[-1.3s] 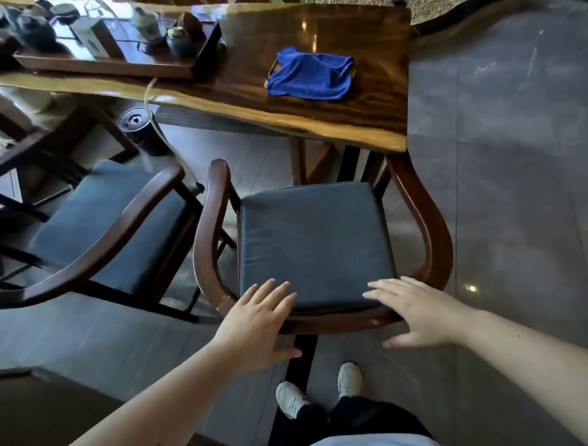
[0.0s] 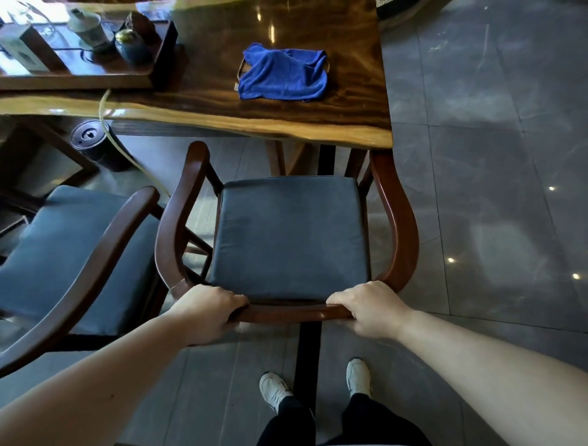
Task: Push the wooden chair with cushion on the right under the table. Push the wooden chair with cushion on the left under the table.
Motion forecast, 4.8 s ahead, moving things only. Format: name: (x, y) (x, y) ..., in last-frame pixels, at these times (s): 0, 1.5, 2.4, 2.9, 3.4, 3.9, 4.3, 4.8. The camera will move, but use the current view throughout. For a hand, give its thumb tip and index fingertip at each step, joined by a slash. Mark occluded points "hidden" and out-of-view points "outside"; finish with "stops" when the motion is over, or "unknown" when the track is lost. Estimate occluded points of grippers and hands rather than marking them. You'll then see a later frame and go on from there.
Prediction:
wooden armchair with blue cushion: (290, 238) (188, 221) stops
wooden armchair with blue cushion: (78, 259) (78, 259) (78, 259) (79, 255) (94, 244) (103, 236) (104, 237) (101, 223)
left hand: (241, 319)/(247, 304) (73, 342)/(42, 296) outside outside outside outside outside outside
right hand: (337, 317)/(325, 301) (157, 287)/(134, 241) outside outside/(16, 351) (62, 325)/(67, 316) (63, 312)/(70, 300) (15, 338)/(13, 317) outside

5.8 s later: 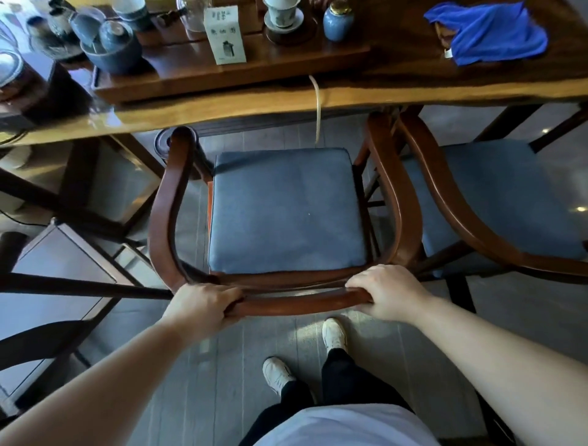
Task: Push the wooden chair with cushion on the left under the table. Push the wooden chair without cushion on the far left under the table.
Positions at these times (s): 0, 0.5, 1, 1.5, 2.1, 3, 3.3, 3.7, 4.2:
wooden armchair with blue cushion: (287, 211) (304, 221) (295, 204) stops
wooden chair without cushion: (51, 303) (51, 303) (51, 303) (51, 303) (51, 303) (28, 305) (27, 305) (30, 305) (54, 294)
left hand: (236, 320)/(235, 303) (274, 332)/(265, 319) (271, 322)/(258, 282) (103, 318)/(69, 279) outside outside outside outside outside
right hand: (350, 306)/(343, 286) (381, 318)/(376, 301) (341, 314)/(326, 267) (187, 286)/(148, 240) outside outside outside outside outside

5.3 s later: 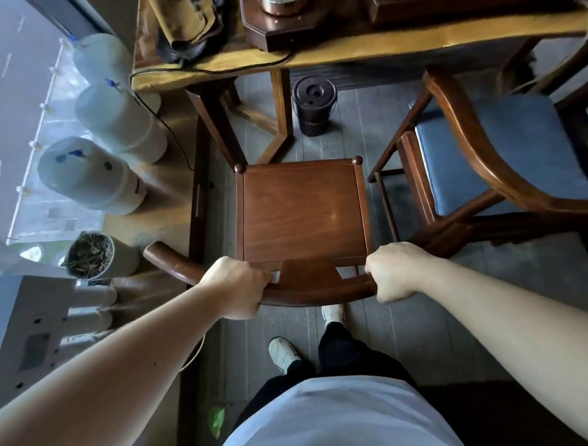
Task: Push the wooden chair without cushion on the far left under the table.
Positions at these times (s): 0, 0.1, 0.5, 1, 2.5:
wooden chair without cushion: (302, 213) (303, 213) (306, 212) (328, 192) (342, 179)
left hand: (251, 293)/(260, 288) (256, 292)/(264, 280) (236, 289)/(243, 278) (261, 245)/(269, 241) (305, 235)/(305, 229)
right hand: (386, 293)/(383, 289) (382, 293)/(378, 285) (414, 278)/(411, 272) (438, 247)/(436, 244) (473, 213)/(474, 210)

